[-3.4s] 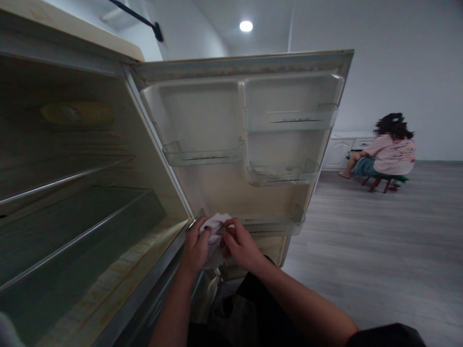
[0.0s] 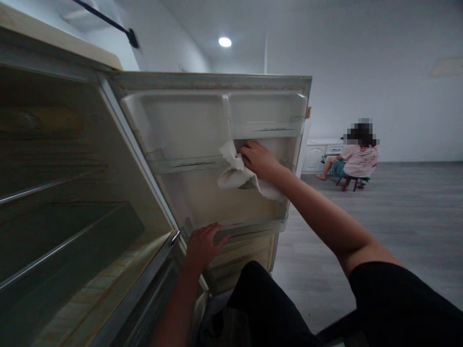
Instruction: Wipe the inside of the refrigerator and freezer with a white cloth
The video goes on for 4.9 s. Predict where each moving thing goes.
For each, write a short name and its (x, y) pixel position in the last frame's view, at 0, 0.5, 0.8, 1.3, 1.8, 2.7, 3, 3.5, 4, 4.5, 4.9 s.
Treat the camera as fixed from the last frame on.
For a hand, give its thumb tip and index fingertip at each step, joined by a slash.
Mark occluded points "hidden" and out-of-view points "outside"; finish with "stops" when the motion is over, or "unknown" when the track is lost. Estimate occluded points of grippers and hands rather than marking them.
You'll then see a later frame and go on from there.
white cloth: (242, 173) (246, 168) (242, 168) (259, 162) (256, 157) (260, 148) (260, 148) (242, 158) (273, 157) (270, 154) (254, 154)
right hand: (242, 157)/(242, 159) (247, 140)/(242, 146) (257, 143)/(255, 143) (282, 141)/(281, 139) (266, 142)/(267, 135) (253, 148)/(264, 136) (250, 150)/(261, 139) (241, 163)/(238, 158) (239, 160)/(254, 148) (239, 160)/(250, 155) (244, 154)/(246, 153)

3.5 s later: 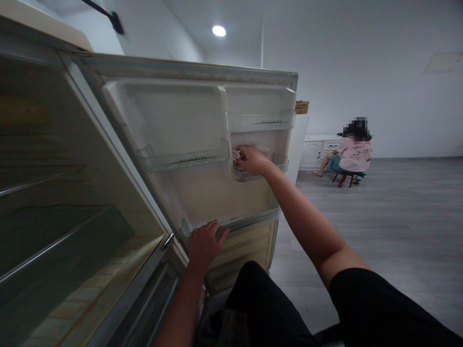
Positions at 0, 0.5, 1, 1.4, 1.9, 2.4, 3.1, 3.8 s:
white cloth: (239, 156) (272, 155) (268, 152) (251, 152) (253, 152) (252, 163) (264, 173) (252, 172)
right hand: (237, 162)/(235, 156) (236, 158)/(251, 145) (235, 158)/(247, 152) (240, 152)/(242, 151) (238, 156)/(241, 156) (240, 183)/(235, 174) (263, 188)/(256, 183) (251, 182)/(248, 174)

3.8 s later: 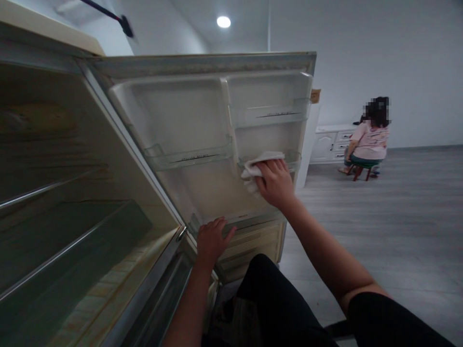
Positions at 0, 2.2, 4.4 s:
white cloth: (259, 166) (232, 251) hidden
left hand: (233, 227)/(228, 222) (203, 241)/(220, 237) (219, 242)/(214, 228)
right hand: (258, 176)/(254, 167) (239, 226)/(233, 226) unknown

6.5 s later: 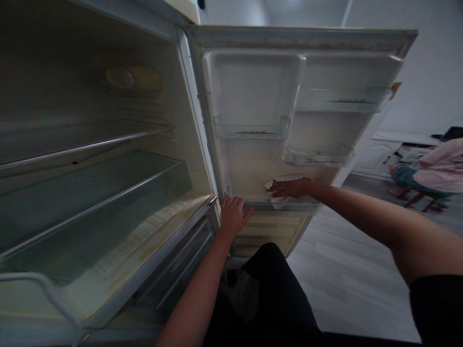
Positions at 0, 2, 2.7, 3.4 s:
white cloth: (282, 196) (248, 191) (224, 212) (239, 215)
left hand: (252, 208)/(245, 206) (240, 217)/(236, 201) (218, 217)/(215, 216) (226, 213)/(230, 207)
right hand: (285, 192)/(271, 197) (256, 200)/(249, 197) (230, 220)/(222, 206) (235, 208)/(233, 202)

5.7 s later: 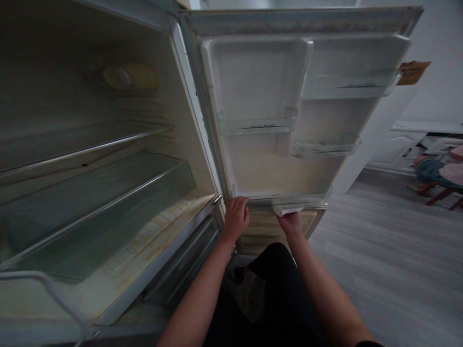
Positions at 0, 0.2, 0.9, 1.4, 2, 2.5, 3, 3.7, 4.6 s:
white cloth: hidden (261, 214) hidden hidden outside outside (209, 340) (245, 274) (257, 313)
white refrigerator door: (293, 118) (295, 119) (305, 146) (293, 174) (82, 141) (78, 139) (44, 118) (87, 155) (87, 155)
left hand: (246, 209)/(250, 200) (244, 210)/(248, 201) (230, 220)/(229, 209) (200, 234)/(200, 218) unknown

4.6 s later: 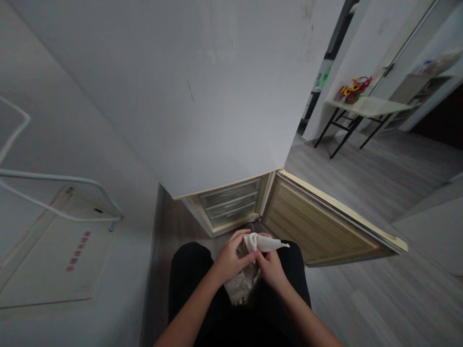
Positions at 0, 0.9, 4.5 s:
white cloth: (252, 258) (226, 233) hidden
freezer drawer: (229, 195) (229, 195) (238, 210)
left hand: (258, 252)/(255, 237) (214, 216)/(225, 225) (244, 231)/(244, 231)
right hand: (252, 246)/(254, 236) (234, 210)/(234, 206) unknown

